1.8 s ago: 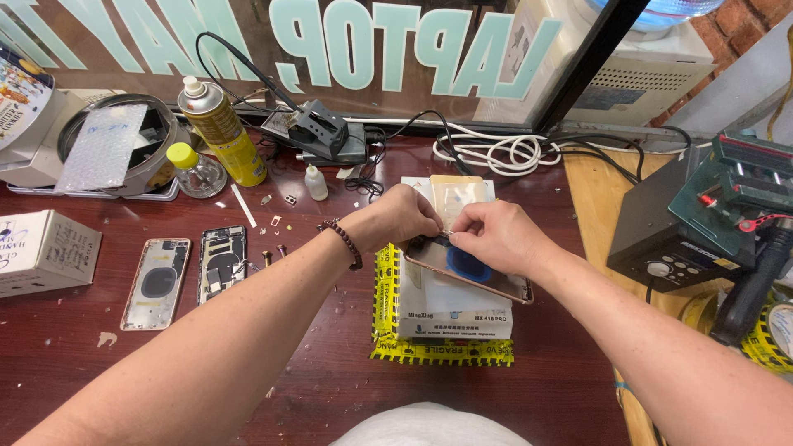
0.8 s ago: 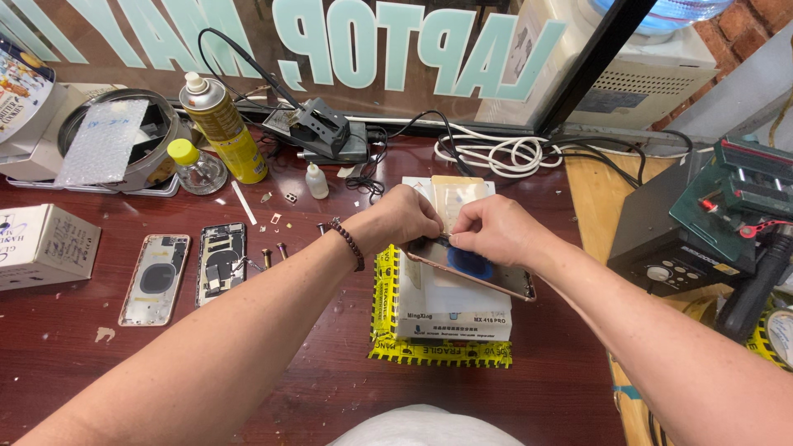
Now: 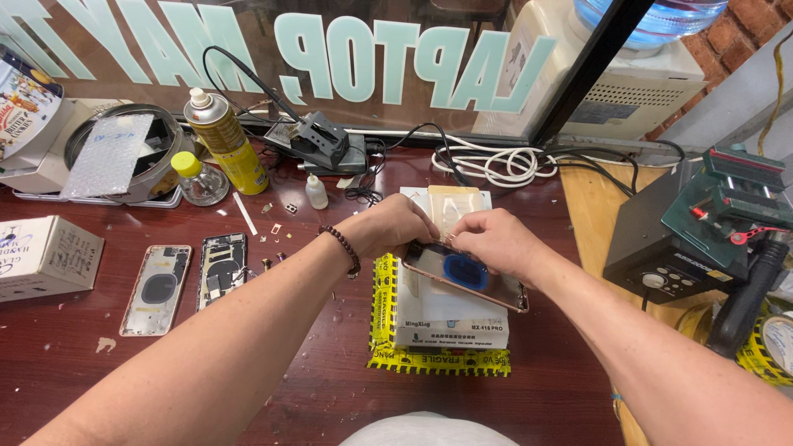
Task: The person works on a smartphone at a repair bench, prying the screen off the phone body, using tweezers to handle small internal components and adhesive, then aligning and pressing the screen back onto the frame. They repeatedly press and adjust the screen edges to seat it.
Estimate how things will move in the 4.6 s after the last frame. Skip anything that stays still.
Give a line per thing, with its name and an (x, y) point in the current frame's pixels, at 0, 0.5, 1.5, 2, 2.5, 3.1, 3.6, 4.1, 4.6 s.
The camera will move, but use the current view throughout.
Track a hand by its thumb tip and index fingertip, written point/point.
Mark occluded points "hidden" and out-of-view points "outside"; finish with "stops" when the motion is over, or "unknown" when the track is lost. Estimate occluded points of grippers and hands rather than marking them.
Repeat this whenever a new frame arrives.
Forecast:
rose-gold phone housing with blue film: (465, 274) (466, 266) (466, 267) (463, 265) (496, 214) (517, 210) (510, 217) (526, 208) (524, 198)
curved metal tweezers: hidden hidden hidden hidden (525, 183) (550, 221) (540, 175) (563, 240) (572, 238)
left hand: (428, 239)/(434, 241) (426, 235)/(426, 233) (425, 236)/(424, 236) (424, 230)/(425, 225) (435, 173)/(445, 183) (447, 158)/(457, 167) (448, 149)/(460, 163) (453, 156)/(461, 169) (453, 159)/(460, 169)
right hand: (452, 241)/(450, 249) (450, 246)/(447, 245) (450, 245)/(451, 248) (471, 223)/(472, 228) (509, 198)/(502, 206) (521, 191)/(518, 202) (527, 185)/(517, 191) (526, 192)/(529, 203) (530, 189)/(522, 200)

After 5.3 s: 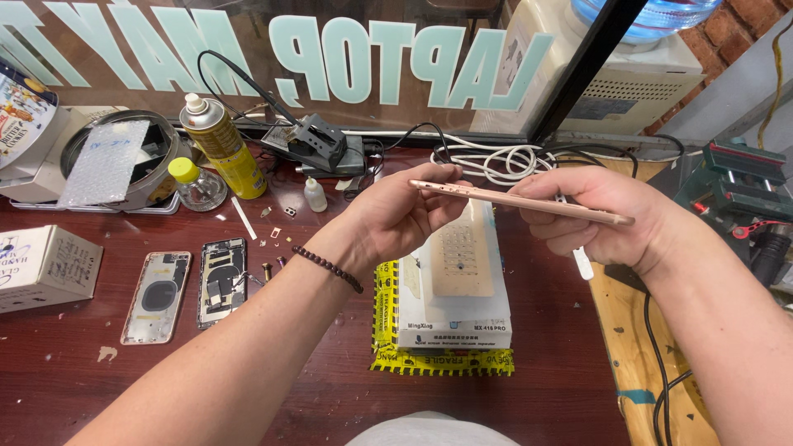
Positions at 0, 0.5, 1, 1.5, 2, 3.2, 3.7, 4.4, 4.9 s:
rose-gold phone housing with blue film: (520, 202) (511, 212) (517, 204) (517, 210) (521, 216) (482, 247) (467, 261) stops
curved metal tweezers: (572, 237) (570, 246) (570, 241) (569, 245) (565, 254) (561, 257) (490, 227) hidden hidden
left hand: (446, 166)/(455, 174) (445, 162)/(456, 173) (448, 162)/(458, 170) (446, 165)/(458, 175) (455, 168)/(464, 177) (429, 214)/(441, 225) (421, 227)/(427, 238) stops
right hand: (528, 188)/(527, 203) (521, 188)/(512, 202) (527, 185)/(520, 198) (527, 191)/(515, 204) (522, 197)/(513, 211) (510, 198)/(490, 210) (463, 237)/(456, 236) (449, 243)/(441, 239) (449, 238)/(441, 235)

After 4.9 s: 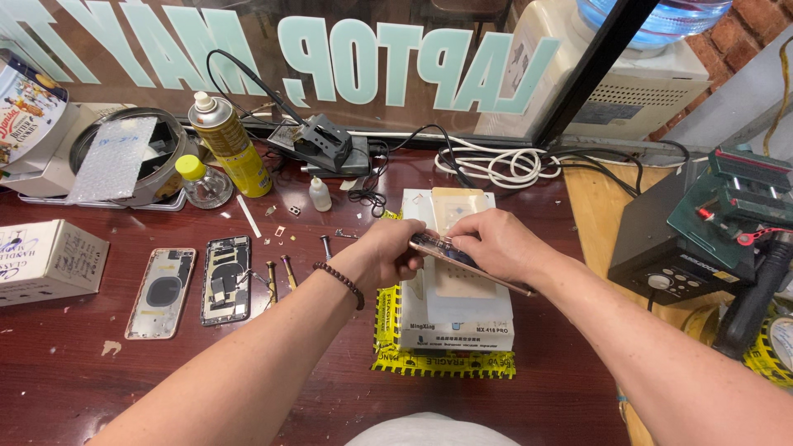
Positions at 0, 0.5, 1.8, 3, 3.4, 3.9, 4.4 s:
rose-gold phone housing with blue film: (467, 263) (472, 279) (462, 269) stops
curved metal tweezers: hidden hidden (491, 232) (525, 156) (532, 158) (543, 161) (543, 168)
left hand: (424, 229)/(434, 240) (425, 236)/(436, 251) (424, 231)/(422, 229) (462, 161)/(468, 140) (461, 162)/(466, 139) (471, 160)/(471, 142) (469, 162)/(467, 141)
right hand: (455, 242)/(447, 239) (470, 222)/(472, 223) (477, 241)/(476, 235) (491, 164)/(482, 161) (497, 163)/(489, 159) (504, 161)/(497, 137) (501, 162)/(495, 136)

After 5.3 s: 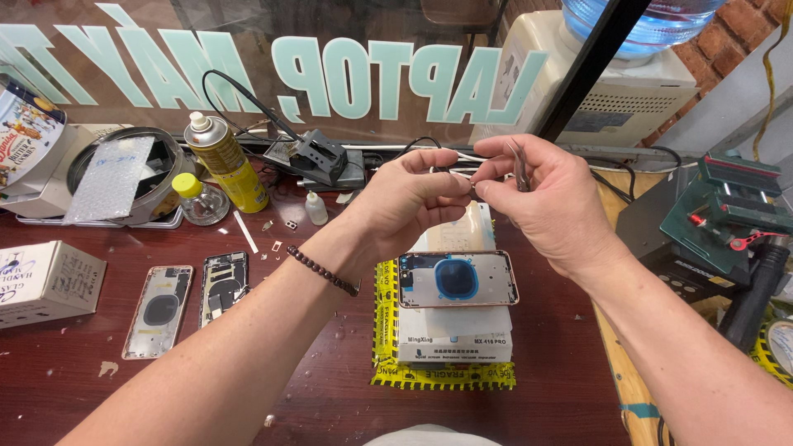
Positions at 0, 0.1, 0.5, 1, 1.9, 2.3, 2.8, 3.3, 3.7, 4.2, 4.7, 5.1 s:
curved metal tweezers: (522, 175) (522, 175) (519, 175) (518, 177) (516, 184) (524, 183) (519, 192) (521, 200) (523, 198) (534, 185) (532, 185) (527, 189)
left hand: (459, 181)/(454, 157) (460, 181)/(455, 157) (459, 181)/(455, 157) (446, 178)/(452, 163) (466, 191)/(461, 172) (461, 186)/(458, 169) (464, 187)/(461, 168) (465, 188)/(464, 170) (467, 187)/(462, 166) (468, 180)/(462, 157) stops
right hand: (481, 184)/(475, 151) (480, 184)/(476, 151) (480, 185)/(477, 148) (480, 188)/(478, 154) (479, 191)/(477, 160) (483, 192)/(483, 146) (484, 197)/(481, 145) (488, 199)/(485, 144) (485, 196)/(487, 141) (492, 188)/(498, 142) (489, 191)/(495, 142) (486, 187)/(491, 139)

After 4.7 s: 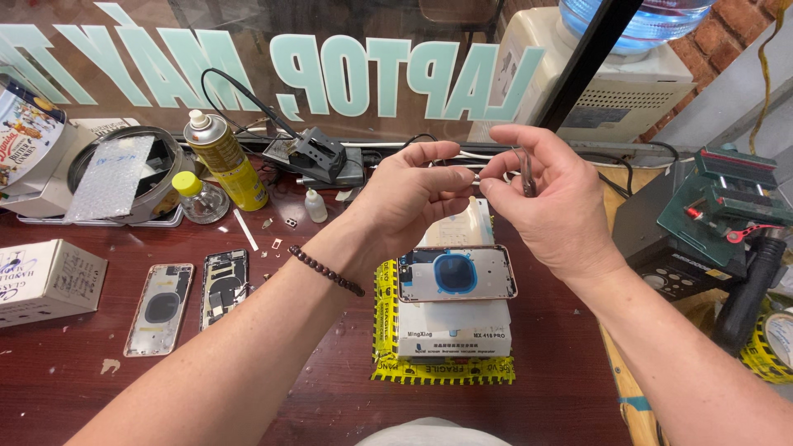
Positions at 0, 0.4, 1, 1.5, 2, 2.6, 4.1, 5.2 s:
rose-gold phone housing with blue film: (456, 274) (456, 274) (456, 274) (456, 274) (456, 274) (454, 270) (431, 253) (447, 254)
curved metal tweezers: (528, 178) (523, 182) (518, 187) (513, 193) (496, 187) (479, 227) hidden hidden
tiny metal phone component: (477, 178) (477, 181) (474, 183) (472, 186) (456, 186) hidden hidden hidden
left hand: (462, 172)/(456, 149) (461, 173)/(455, 151) (465, 180)/(457, 158) (463, 183)/(456, 163) (451, 186)/(442, 163) (406, 260)/(420, 247) (409, 229)/(417, 237) (415, 228)/(414, 235)
right hand: (486, 184)/(491, 135) (483, 180)/(487, 133) (482, 185)/(483, 142) (478, 190)/(481, 145) (463, 189)/(463, 184) (466, 233)/(468, 231) (416, 229)/(425, 228) (426, 231)/(420, 229)

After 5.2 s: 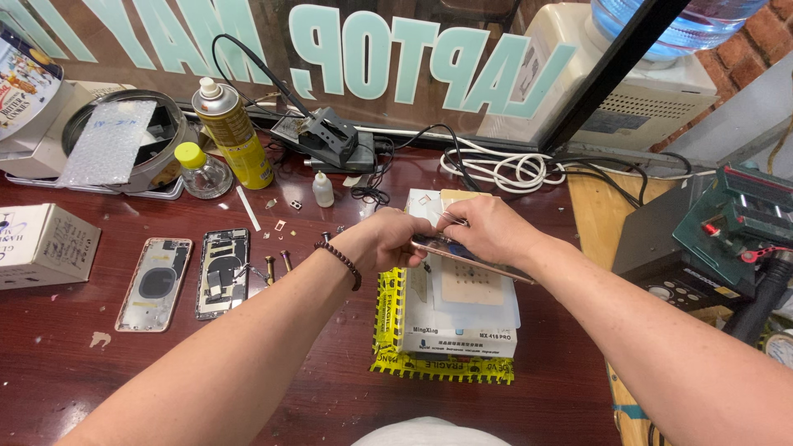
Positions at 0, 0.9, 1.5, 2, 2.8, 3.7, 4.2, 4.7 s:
rose-gold phone housing with blue film: (468, 258) (463, 257) (464, 258) (464, 257) (466, 260) (493, 255) (473, 250) (478, 268)
curved metal tweezers: hidden hidden hidden hidden hidden (555, 229) (559, 277) (589, 279)
left hand: (433, 227)/(431, 234) (433, 229)/(433, 236) (435, 230)/(435, 235) (434, 229)/(435, 235) (436, 230)/(437, 239) (448, 163)/(476, 201) (454, 234)/(459, 227) (460, 251)/(461, 241)
right hand: (448, 232)/(441, 229) (460, 235)/(453, 233) (462, 235)/(454, 235) (462, 235)/(455, 234) (465, 239)/(458, 236) (518, 236)/(512, 239) (533, 253)/(530, 272) (565, 259)/(561, 268)

